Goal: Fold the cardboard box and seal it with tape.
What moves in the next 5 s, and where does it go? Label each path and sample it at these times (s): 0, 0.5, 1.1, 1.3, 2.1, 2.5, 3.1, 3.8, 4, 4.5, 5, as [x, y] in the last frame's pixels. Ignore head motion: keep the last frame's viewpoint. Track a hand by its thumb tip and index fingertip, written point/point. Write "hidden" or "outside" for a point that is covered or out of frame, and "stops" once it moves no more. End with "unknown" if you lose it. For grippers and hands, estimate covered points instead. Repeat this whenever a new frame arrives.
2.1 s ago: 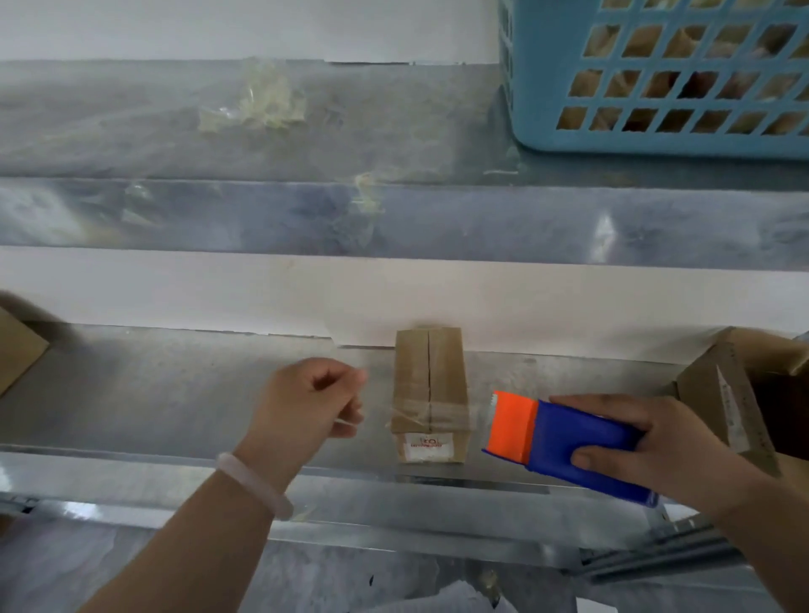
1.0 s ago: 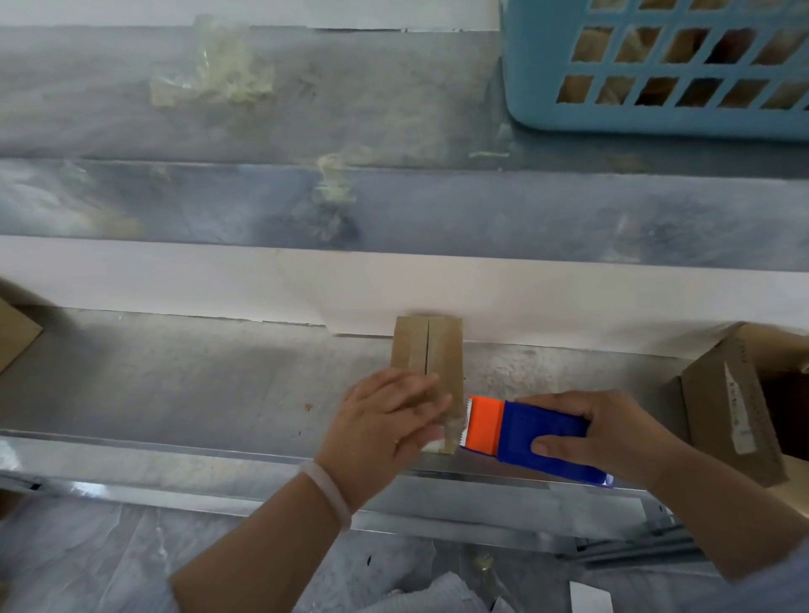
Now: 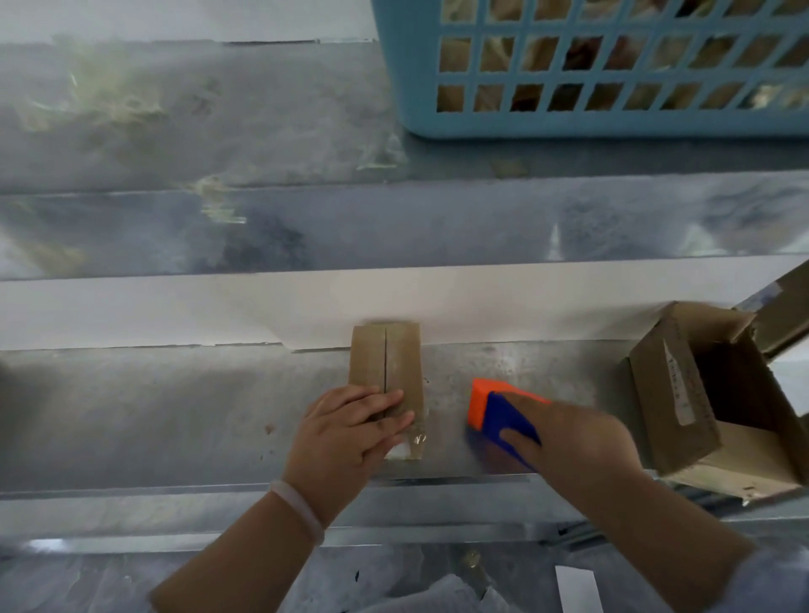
small brown cardboard box: [387, 382] [384, 381] [388, 382] [387, 380] [386, 382] [385, 381] [386, 379] [368, 426] [369, 427] [365, 419] [359, 423]
blue and orange tape dispenser: [508, 417] [533, 387] [521, 401] stops
left hand: [400, 427]/[409, 411] [402, 429]/[400, 408] [382, 412]/[346, 365] [375, 409]/[348, 363] [373, 418]/[353, 360] [380, 393]/[357, 364] [351, 396]/[354, 371] [334, 376]/[304, 336] [337, 376]/[327, 348] [338, 368]/[344, 364] [330, 374]/[328, 353]
right hand: [503, 419]/[495, 378] [535, 441]/[510, 389] [426, 399]/[430, 369] [420, 388]/[421, 368] [407, 411]/[428, 369] [408, 398]/[414, 370] [426, 391]/[423, 371] [421, 383]/[403, 387] [429, 365]/[421, 362] [412, 382]/[407, 368] [414, 376]/[431, 361]

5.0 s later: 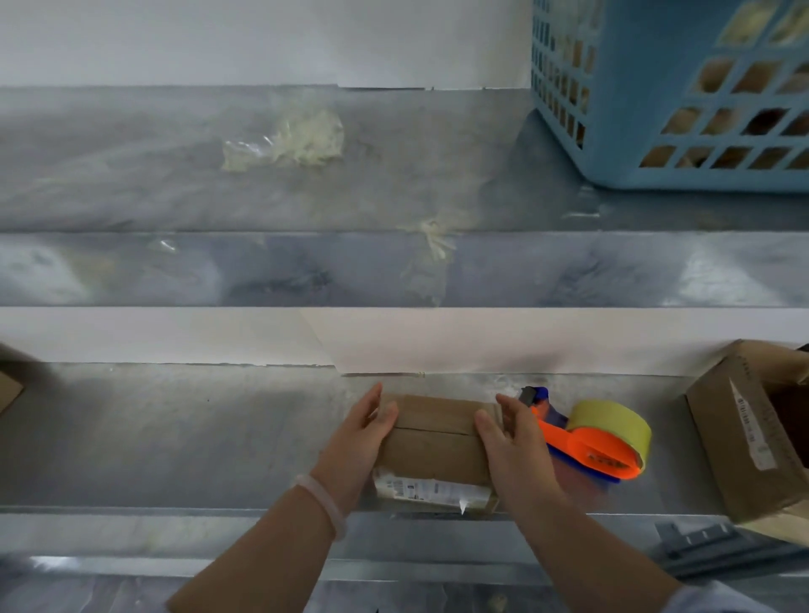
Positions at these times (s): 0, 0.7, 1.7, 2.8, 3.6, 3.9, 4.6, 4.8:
small brown cardboard box: [435, 452] [335, 450] outside [8, 408] [31, 406] stops
left hand: [396, 400]/[389, 378] [281, 489]/[246, 462] outside outside [280, 585]/[313, 501] outside [734, 536]/[753, 489] [703, 509]/[727, 468]
right hand: [481, 406]/[493, 391] [407, 426]/[402, 397] outside outside/[8, 411] outside/[383, 544] outside outside [792, 458]/outside

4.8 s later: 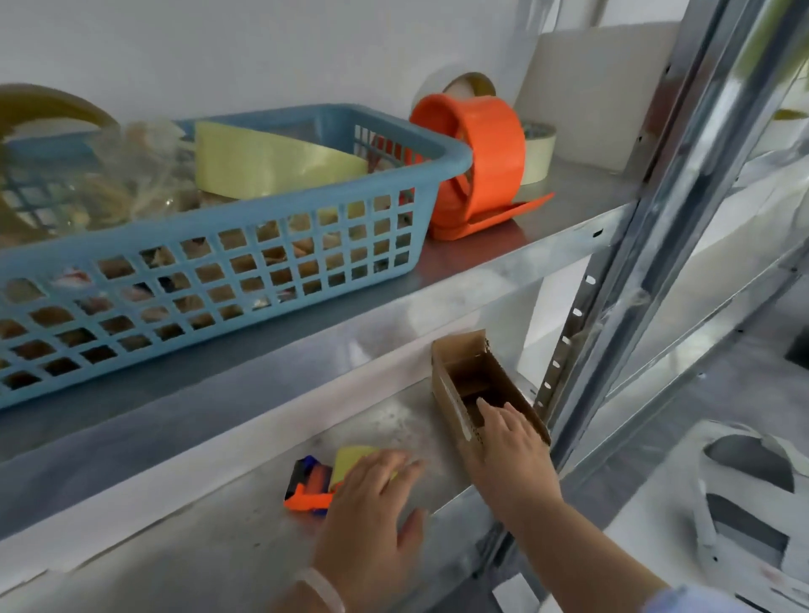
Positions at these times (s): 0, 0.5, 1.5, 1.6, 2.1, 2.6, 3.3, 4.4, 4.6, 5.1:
blue and orange tape dispenser: [326, 480] [326, 480] [326, 480] [326, 480] [326, 480] [310, 520] [218, 523] [351, 435] [332, 448] [324, 474]
cardboard box with torn barcode label: [483, 394] [441, 422] [397, 445] [397, 452] [400, 452] [387, 458] [320, 508] [319, 510] [322, 510] [321, 526]
left hand: [421, 512]/[425, 467] [395, 520]/[389, 470] [357, 495]/[350, 446] [358, 485]/[358, 453] [362, 461]/[353, 418] [328, 494]/[298, 455] [192, 558]/[204, 530] [291, 521]/[287, 496] [293, 519]/[292, 504] [254, 471]/[276, 478]
right hand: [464, 431]/[478, 393] [453, 460]/[437, 441] [399, 492]/[384, 440] [404, 490]/[391, 430] [427, 443]/[421, 419] [388, 464]/[394, 434] [325, 509]/[326, 485] [350, 404]/[341, 392] [328, 440]/[317, 408] [327, 468]/[299, 442]

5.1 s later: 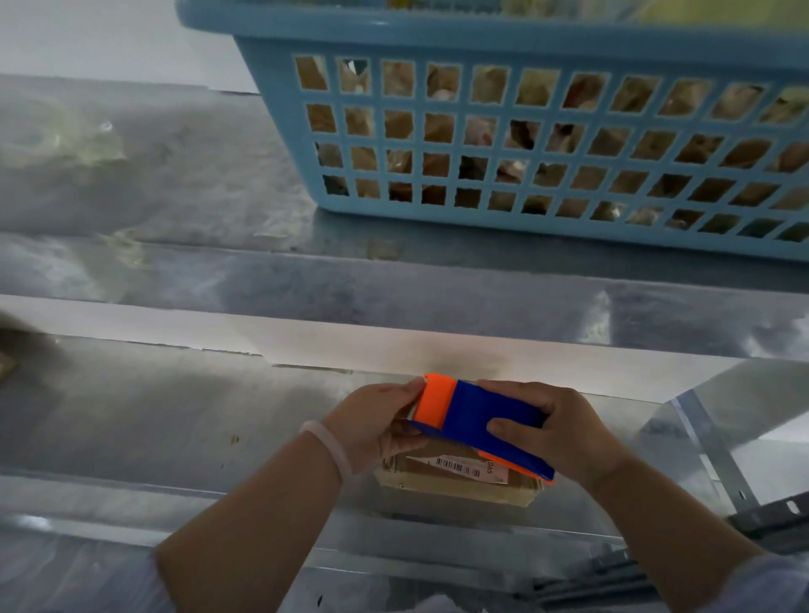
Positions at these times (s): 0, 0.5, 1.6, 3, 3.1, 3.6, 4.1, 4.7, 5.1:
blue and orange tape dispenser: [480, 423] [493, 423] [467, 424] [569, 437] [578, 439] [526, 439] [508, 445] [549, 456] [528, 463]
cardboard box with torn barcode label: [461, 468] [461, 468] [461, 468] [442, 444] [442, 444] [410, 443] [383, 437] stops
left hand: [421, 379]/[433, 397] [412, 404]/[420, 409] [344, 419]/[352, 437] [379, 409]/[389, 420] [378, 409]/[390, 418] [376, 417]/[369, 378] [424, 429]/[427, 399] [424, 417]/[405, 374] [427, 417]/[405, 373]
right hand: [489, 421]/[481, 383] [502, 423]/[493, 384] [458, 416]/[445, 383] [563, 435]/[546, 398] [572, 437]/[557, 401] [519, 437]/[508, 400] [504, 445]/[496, 406] [547, 455]/[536, 418] [510, 449]/[496, 414]

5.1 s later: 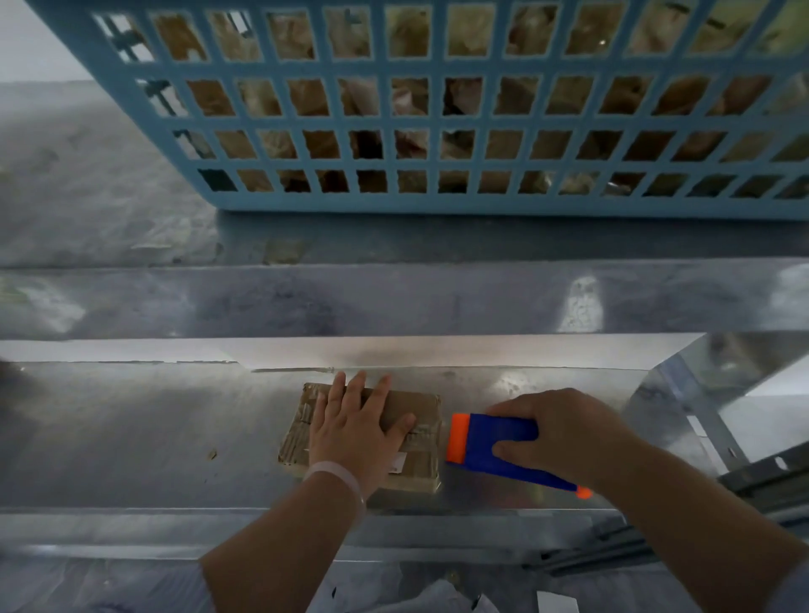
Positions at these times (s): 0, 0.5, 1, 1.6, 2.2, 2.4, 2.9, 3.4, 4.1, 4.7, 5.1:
blue and orange tape dispenser: [512, 447] [537, 405] [537, 436] [509, 426] [509, 426] [509, 426] [509, 426] [509, 426] [509, 426] [505, 444] [535, 440]
left hand: [409, 410]/[385, 367] [398, 401]/[378, 364] [378, 402]/[367, 365] [353, 411]/[351, 370] [351, 423]/[298, 376] [349, 406]/[314, 386] [310, 403]/[310, 388] [308, 428]/[315, 398] [381, 510]/[363, 435] [515, 445]/[520, 460] [495, 436]/[517, 437]
right hand: [493, 436]/[478, 401] [558, 420]/[544, 373] [569, 489]/[526, 443] [522, 498]/[505, 464] [395, 413]/[423, 399] [396, 409]/[407, 404] [424, 409]/[410, 418] [415, 415]/[434, 386] [525, 421]/[533, 361] [499, 473]/[535, 418] [566, 445]/[523, 442]

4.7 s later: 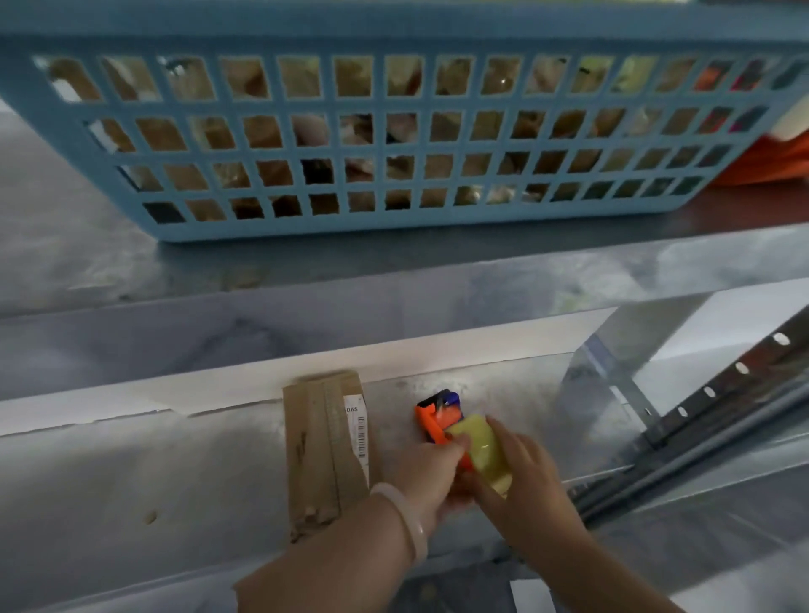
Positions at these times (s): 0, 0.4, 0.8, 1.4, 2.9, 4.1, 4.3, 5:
blue and orange tape dispenser: [465, 440] [491, 430] [458, 416] [416, 466] [397, 500] [452, 487] [454, 487] [446, 498]
left hand: [473, 440]/[480, 453] [455, 433]/[474, 431] [417, 432]/[446, 428] [363, 439]/[380, 426] [325, 468]/[329, 489] [303, 521]/[306, 541] [292, 505]/[305, 538] [364, 511]/[369, 485]
right hand: [463, 469]/[487, 411] [518, 430]/[480, 436] [500, 423]/[446, 408] [431, 464]/[414, 421] [420, 490]/[389, 446] [457, 483]/[438, 455] [457, 485]/[438, 457] [449, 492]/[432, 465]

